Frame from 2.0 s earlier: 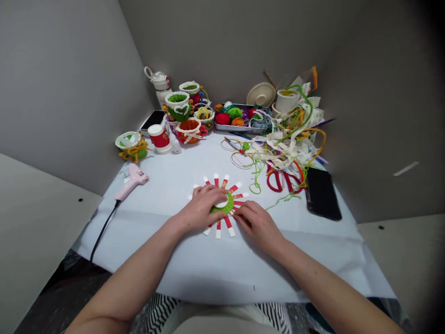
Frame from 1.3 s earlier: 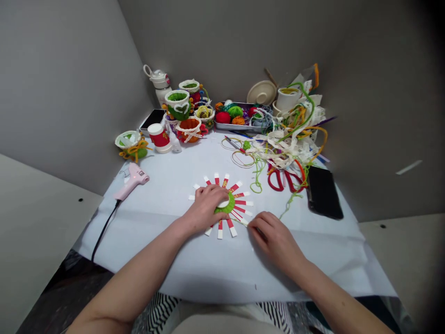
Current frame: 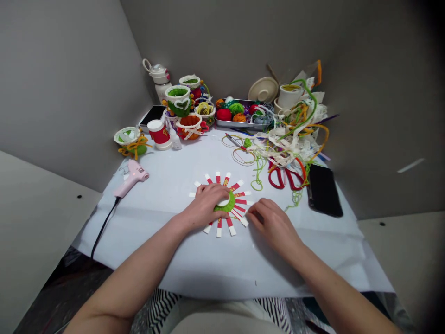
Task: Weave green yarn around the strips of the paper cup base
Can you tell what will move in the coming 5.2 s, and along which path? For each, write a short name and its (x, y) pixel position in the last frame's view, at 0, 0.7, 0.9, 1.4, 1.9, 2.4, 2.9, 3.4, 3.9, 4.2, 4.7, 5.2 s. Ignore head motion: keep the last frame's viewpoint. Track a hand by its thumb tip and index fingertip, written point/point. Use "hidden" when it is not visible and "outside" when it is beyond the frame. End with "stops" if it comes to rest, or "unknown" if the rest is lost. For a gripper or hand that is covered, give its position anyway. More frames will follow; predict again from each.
green yarn strand: (288, 207) (278, 196) (278, 197) (276, 197) (277, 207) (282, 214) (278, 202) (276, 204) (277, 209) (281, 212) (276, 201) (274, 200)
left hand: (229, 214)/(230, 203) (228, 213)/(231, 208) (227, 212)/(230, 204) (221, 205)/(231, 196) (225, 214)/(229, 203) (225, 215)/(230, 203) (226, 214)/(229, 204) (214, 202)/(226, 199) (223, 211)/(226, 202) (223, 211)/(226, 203) (224, 212)/(226, 203) (215, 203)/(226, 201)
right hand: (250, 211)/(251, 217) (243, 198)/(244, 204) (243, 199)/(244, 204) (240, 203)/(241, 208) (243, 219)/(241, 222) (249, 229)/(246, 233) (239, 201)/(243, 209) (240, 207)/(237, 212) (244, 223)/(239, 226) (249, 227)/(245, 232) (238, 198)/(240, 204) (239, 211)/(236, 214)

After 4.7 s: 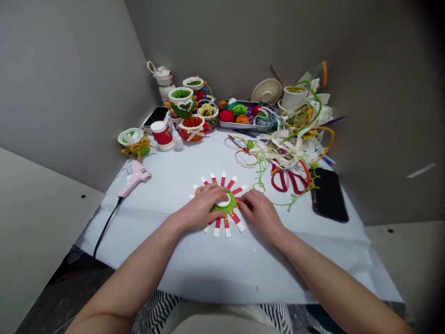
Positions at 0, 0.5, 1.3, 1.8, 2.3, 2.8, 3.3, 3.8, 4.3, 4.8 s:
green yarn strand: (278, 204) (276, 204) (282, 217) (278, 204) (275, 202) (276, 205) (283, 218) (277, 200) (277, 201) (279, 210)
left hand: (225, 214)/(227, 206) (217, 205)/(228, 203) (225, 215)/(227, 206) (225, 214)/(228, 207) (228, 209)/(228, 194) (223, 209)/(233, 199) (227, 213)/(231, 201) (226, 215)/(231, 203) (221, 205)/(229, 195) (229, 217)/(231, 201)
right hand: (240, 200)/(241, 206) (241, 213)/(237, 217) (250, 235)/(245, 239) (240, 201)/(243, 208) (239, 201)/(240, 207) (242, 213)/(238, 216) (253, 232)/(247, 236) (244, 197)/(242, 203) (242, 203)/(240, 207) (245, 221)/(242, 224)

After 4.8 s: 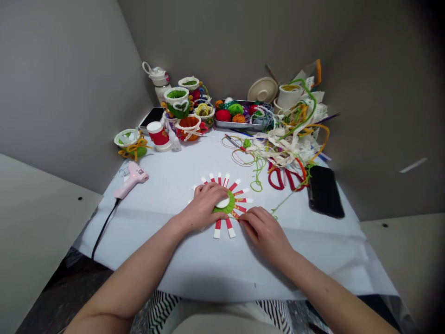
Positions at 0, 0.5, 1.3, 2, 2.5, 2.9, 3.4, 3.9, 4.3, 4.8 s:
green yarn strand: (277, 208) (283, 217) (276, 196) (277, 209) (284, 216) (277, 198) (276, 197) (275, 202) (280, 212) (284, 205)
left hand: (228, 216)/(229, 200) (228, 217)/(229, 202) (227, 210)/(227, 194) (224, 214)/(228, 200) (225, 214)/(228, 200) (226, 215)/(229, 201) (222, 207)/(227, 195) (222, 211)/(228, 199) stops
right hand: (243, 220)/(240, 223) (252, 231)/(249, 235) (239, 200)/(240, 205) (243, 218)/(239, 222) (251, 225)/(248, 229) (238, 200)/(242, 206) (237, 201)/(240, 207) (238, 209)/(238, 214) (250, 226)/(245, 228) (251, 213)/(248, 219)

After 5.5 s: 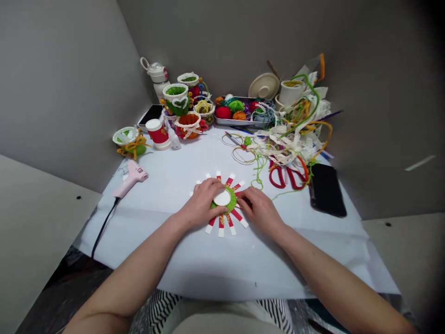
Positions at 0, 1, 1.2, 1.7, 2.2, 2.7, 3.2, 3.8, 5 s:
green yarn strand: (277, 195) (280, 213) (281, 216) (282, 199) (276, 196) (276, 199) (279, 214) (285, 203) (275, 200)
left hand: (227, 208)/(227, 191) (224, 212)/(229, 196) (224, 212)/(229, 196) (223, 208)/(229, 196) (222, 208)/(230, 193) (217, 206)/(232, 199) (223, 210)/(232, 199) (222, 212)/(232, 200) (227, 214)/(230, 198)
right hand: (240, 198)/(240, 204) (247, 226)/(242, 230) (246, 233)/(241, 237) (242, 204)/(243, 211) (238, 199)/(238, 205) (237, 209)/(236, 213) (245, 231)/(241, 233) (244, 211)/(246, 218) (238, 210)/(238, 216)

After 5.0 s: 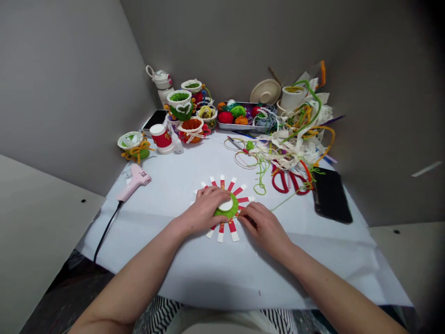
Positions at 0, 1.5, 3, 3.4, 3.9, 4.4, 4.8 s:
green yarn strand: (278, 206) (278, 198) (289, 216) (282, 197) (280, 196) (279, 206) (286, 217)
left hand: (230, 219)/(233, 203) (229, 221)/(234, 199) (228, 213)/(231, 202) (229, 214)/(231, 202) (227, 213)/(230, 197) (222, 212)/(233, 204) (229, 218)/(233, 203)
right hand: (241, 215)/(241, 221) (242, 205)/(244, 211) (256, 231)/(253, 236) (248, 200)/(248, 206) (245, 201)/(244, 206) (244, 217)/(242, 222) (253, 236)/(248, 239)

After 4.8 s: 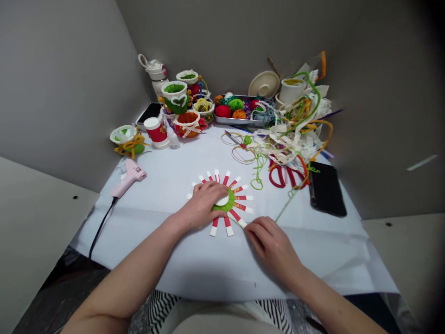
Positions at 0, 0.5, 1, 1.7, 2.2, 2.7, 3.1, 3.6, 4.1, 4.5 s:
green yarn strand: (282, 212) (285, 202) (278, 201) (278, 204) (285, 211) (278, 192) (275, 197) (273, 199) (282, 208) (290, 205)
left hand: (226, 213)/(230, 198) (226, 214)/(229, 198) (227, 211)/(228, 187) (220, 208)/(229, 194) (224, 209)/(230, 194) (219, 206)/(230, 197) (221, 209)/(228, 199) (215, 200)/(228, 197) (229, 212)/(230, 199) (228, 212)/(231, 198)
right hand: (249, 230)/(244, 233) (243, 203)/(246, 210) (238, 198)/(241, 204) (245, 218)/(241, 220) (249, 224)/(246, 227) (240, 198)/(244, 204) (238, 205)/(240, 212) (238, 209)/(236, 213) (250, 221)/(245, 224) (253, 209)/(251, 215)

